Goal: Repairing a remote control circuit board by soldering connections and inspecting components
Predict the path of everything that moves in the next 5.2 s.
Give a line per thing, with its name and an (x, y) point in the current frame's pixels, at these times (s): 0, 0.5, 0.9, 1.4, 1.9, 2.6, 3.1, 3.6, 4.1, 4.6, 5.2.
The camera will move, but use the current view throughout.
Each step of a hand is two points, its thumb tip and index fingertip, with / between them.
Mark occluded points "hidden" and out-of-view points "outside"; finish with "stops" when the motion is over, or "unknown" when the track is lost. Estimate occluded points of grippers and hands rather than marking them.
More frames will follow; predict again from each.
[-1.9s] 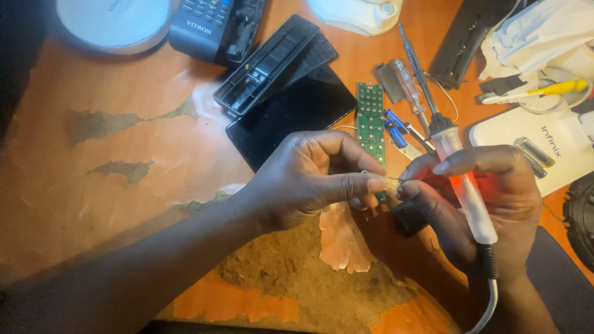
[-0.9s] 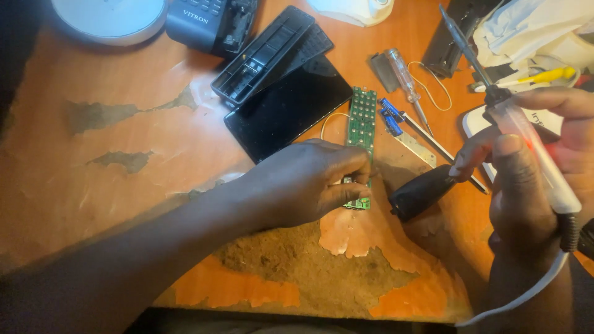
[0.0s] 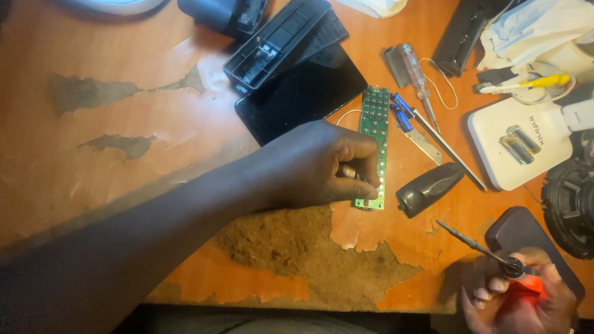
soldering iron with clear red-lit handle: (516, 270) (468, 290) (451, 293) (447, 291) (443, 291) (442, 294) (439, 293) (446, 293) (514, 290) (432, 178) (430, 109)
green remote control circuit board: (374, 145) (374, 145) (374, 145) (374, 145) (381, 148) (381, 148) (381, 148) (381, 148) (381, 148) (380, 148) (378, 91)
small coil of solder wire: (351, 173) (367, 201) (368, 206) (363, 194) (358, 191) (351, 190) (350, 189) (350, 189) (357, 195) (357, 179) (351, 161)
left hand: (374, 198)/(369, 192) (376, 203)/(370, 198) (378, 208)/(369, 201) (375, 210)/(367, 203) (370, 208)/(364, 202) (356, 198)/(355, 201) (354, 197)/(353, 200) (353, 196)/(354, 201) (355, 194)/(353, 199) (361, 186)/(356, 183) (356, 166)/(355, 169)
right hand: (548, 270)/(517, 265) (491, 310)/(484, 279) (471, 312)/(459, 286) (464, 303)/(452, 284) (458, 304)/(450, 284) (452, 309)/(448, 277) (447, 317)/(438, 287) (461, 292)/(436, 297) (522, 309)/(483, 304) (367, 218)/(399, 198) (393, 148)/(402, 132)

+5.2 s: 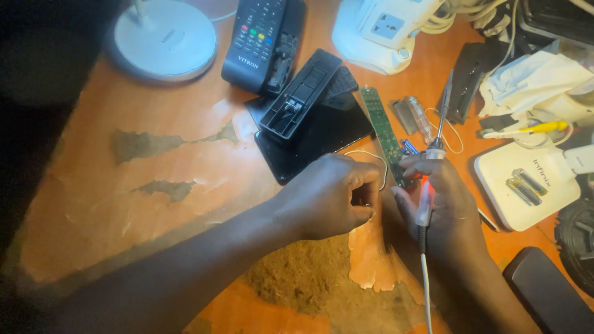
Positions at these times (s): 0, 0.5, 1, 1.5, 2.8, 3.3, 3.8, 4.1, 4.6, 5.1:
soldering iron with clear red-lit handle: (433, 156) (446, 148) (435, 146) (486, 140) (509, 133) (490, 160) (484, 164) (483, 167) (479, 168) (478, 168)
green remote control circuit board: (386, 139) (384, 124) (365, 116) (373, 112) (377, 152) (339, 113) stops
small coil of solder wire: (364, 203) (368, 204) (369, 199) (380, 150) hidden (377, 161) (365, 171) (366, 171) stops
left hand: (368, 208)/(367, 211) (364, 205)/(363, 209) (371, 203)/(369, 207) (395, 158)/(378, 160) (384, 151)/(375, 149) (372, 163)/(368, 167) (372, 171)/(358, 173) stops
right hand: (402, 189)/(410, 176) (420, 174)/(420, 163) (404, 177)/(405, 170) (498, 150)/(483, 131) (558, 126)/(507, 126) (509, 132)/(495, 153) (497, 135)/(491, 158) (496, 136)/(497, 159) (493, 137)/(491, 160) (491, 137)/(488, 163)

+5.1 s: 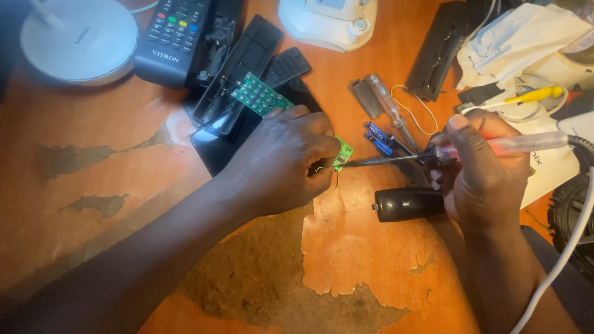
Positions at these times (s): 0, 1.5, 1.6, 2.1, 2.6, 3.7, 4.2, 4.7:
soldering iron with clear red-lit handle: (444, 155) (437, 169) (436, 171) (435, 171) (433, 172) (509, 158) hidden hidden
right hand: (456, 118)/(455, 149) (434, 153)/(445, 165) (433, 156)/(443, 167) (434, 155)/(442, 167) (432, 159)/(441, 167) (519, 139)/(507, 151) unknown

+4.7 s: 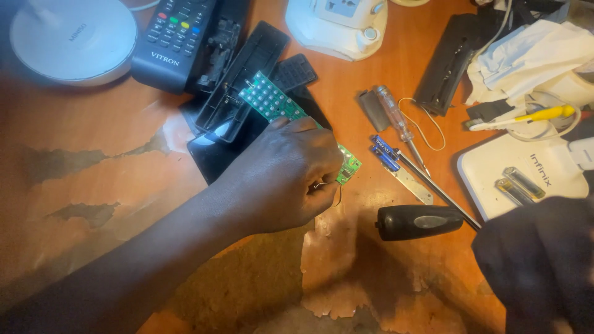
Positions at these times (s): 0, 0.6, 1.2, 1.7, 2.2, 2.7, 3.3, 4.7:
soldering iron with clear red-lit handle: hidden (518, 157) (520, 162) (517, 165) (514, 165) (501, 165) (497, 164) (474, 174)

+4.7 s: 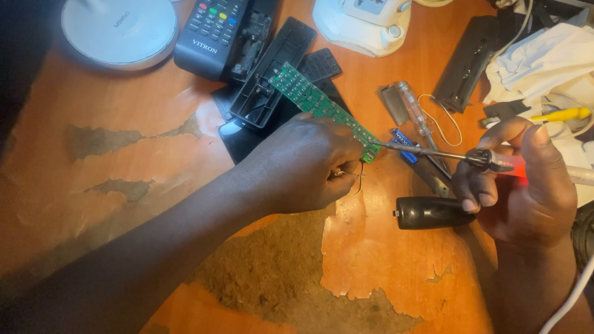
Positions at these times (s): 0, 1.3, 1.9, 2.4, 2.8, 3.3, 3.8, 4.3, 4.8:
soldering iron with clear red-lit handle: (491, 161) (479, 164) (493, 165) (484, 167) (480, 169) (477, 168) stops
small coil of solder wire: (340, 172) (337, 167) (342, 153) (351, 161) stops
left hand: (345, 172)/(329, 178) (350, 165)/(329, 172) (353, 158)/(342, 159) (355, 157)/(345, 164) stops
right hand: (540, 131)/(486, 150) (499, 139)/(482, 156) (509, 136)/(508, 155) (499, 138)/(498, 162) (489, 139)/(497, 164) (486, 140)/(489, 162) (488, 139)/(490, 161) (487, 139)/(484, 159) (477, 149)/(482, 161)

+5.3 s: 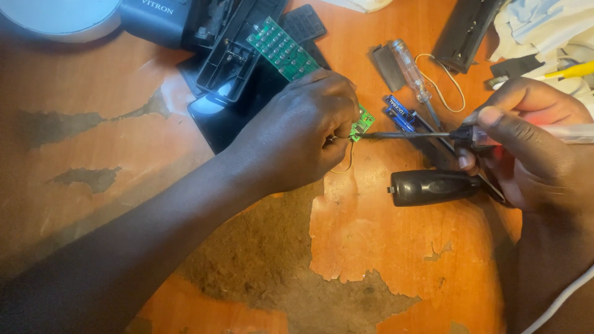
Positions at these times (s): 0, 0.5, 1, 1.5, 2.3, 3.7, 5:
soldering iron with clear red-lit handle: (476, 135) (474, 137) (474, 138) (474, 138) (477, 135) (486, 132) (494, 141)
small coil of solder wire: (333, 138) (331, 138) (330, 137) (331, 138) (328, 140) (323, 124) (326, 155)
left hand: (336, 130)/(324, 142) (335, 129)/(324, 141) (334, 128)/(321, 140) (332, 130)/(321, 139) (330, 133)/(321, 138) (335, 125)/(327, 130) (363, 206)/(366, 76)
right hand: (480, 114)/(491, 131) (479, 118)/(492, 136) (478, 117)/(491, 133) (479, 118)/(489, 134) (488, 113)/(487, 127) (511, 105)/(496, 122) (528, 111)/(496, 131)

